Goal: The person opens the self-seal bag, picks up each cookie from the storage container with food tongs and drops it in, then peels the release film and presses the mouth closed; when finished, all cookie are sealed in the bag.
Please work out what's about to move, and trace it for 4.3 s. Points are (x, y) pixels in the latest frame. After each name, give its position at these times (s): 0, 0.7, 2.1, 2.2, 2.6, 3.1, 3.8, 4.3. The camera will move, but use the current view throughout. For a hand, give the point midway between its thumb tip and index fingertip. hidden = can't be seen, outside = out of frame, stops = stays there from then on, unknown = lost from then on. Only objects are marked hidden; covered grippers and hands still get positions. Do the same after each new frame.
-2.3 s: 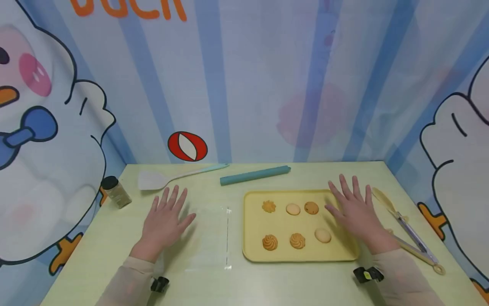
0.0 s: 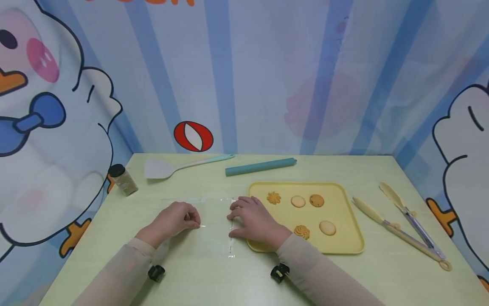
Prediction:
left hand: (202, 220) (200, 220) (199, 218) (200, 217) (199, 216) (197, 210) (192, 205) (195, 216)

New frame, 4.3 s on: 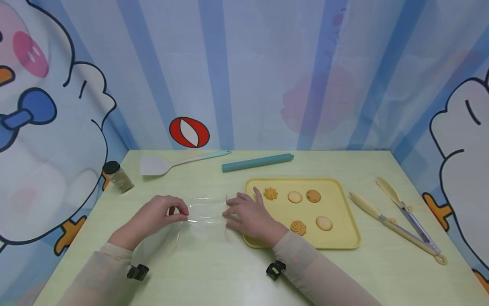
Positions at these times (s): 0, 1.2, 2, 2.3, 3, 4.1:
right hand: (226, 215) (241, 212) (227, 220) stops

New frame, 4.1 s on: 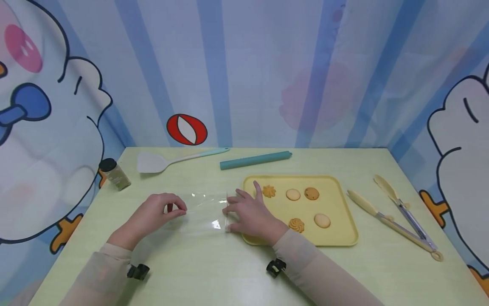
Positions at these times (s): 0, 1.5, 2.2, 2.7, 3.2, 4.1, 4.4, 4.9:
yellow-tipped food tongs: (393, 213) (393, 213) (393, 212) (391, 209) (373, 201) (311, 224) (307, 227) (305, 226)
right hand: (226, 215) (374, 199) (388, 214) (387, 210) (365, 201) (313, 220) (309, 222) (307, 221)

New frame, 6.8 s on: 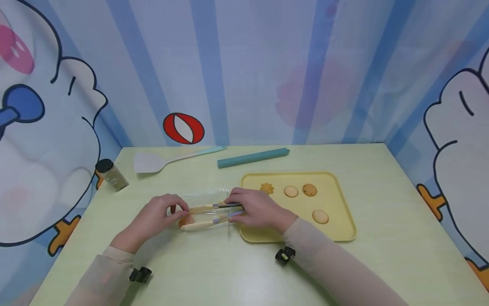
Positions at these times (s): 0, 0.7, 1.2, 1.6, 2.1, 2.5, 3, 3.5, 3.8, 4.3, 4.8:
yellow-tipped food tongs: (219, 213) (231, 214) (267, 209) (296, 210) (321, 214) (329, 221) (329, 224) (329, 225) (327, 224) (304, 213) (269, 206)
swirl cookie: (295, 222) (295, 222) (295, 222) (295, 222) (295, 222) (295, 222) (295, 222) (295, 220) (292, 219) (269, 211) (236, 208)
right hand: (228, 207) (239, 208) (272, 206) (301, 207) (326, 212) (333, 219) (334, 221) (333, 221) (330, 219) (309, 209) (276, 203)

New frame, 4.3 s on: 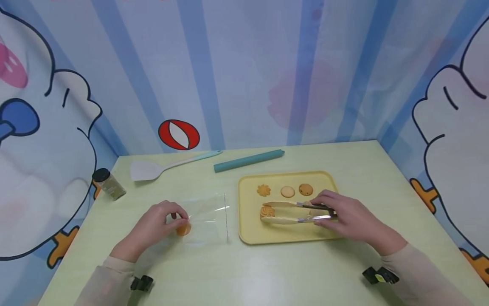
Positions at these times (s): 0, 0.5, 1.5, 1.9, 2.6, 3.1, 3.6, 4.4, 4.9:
yellow-tipped food tongs: (301, 212) (266, 207) (223, 213) (219, 212) (255, 210) (297, 207) (332, 216) (353, 217) (349, 217)
swirl cookie: (267, 212) (234, 211) (194, 218) stops
right hand: (306, 209) (273, 204) (233, 207) (229, 207) (263, 206) (303, 205) (336, 214) (354, 214) (350, 213)

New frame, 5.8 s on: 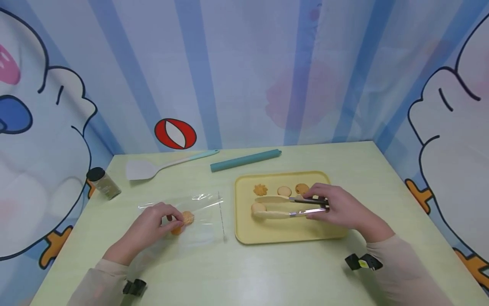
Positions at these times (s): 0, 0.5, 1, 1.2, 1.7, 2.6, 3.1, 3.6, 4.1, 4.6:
yellow-tipped food tongs: (293, 207) (258, 207) (233, 215) (228, 215) (225, 215) (234, 214) (267, 199) (284, 192) stops
pale round cookie: (258, 209) (224, 212) (203, 223) (198, 224) (195, 225) (188, 232) stops
right hand: (299, 204) (266, 203) (244, 209) (238, 208) (235, 208) (245, 207) (274, 196) (289, 189) (293, 189) (293, 189)

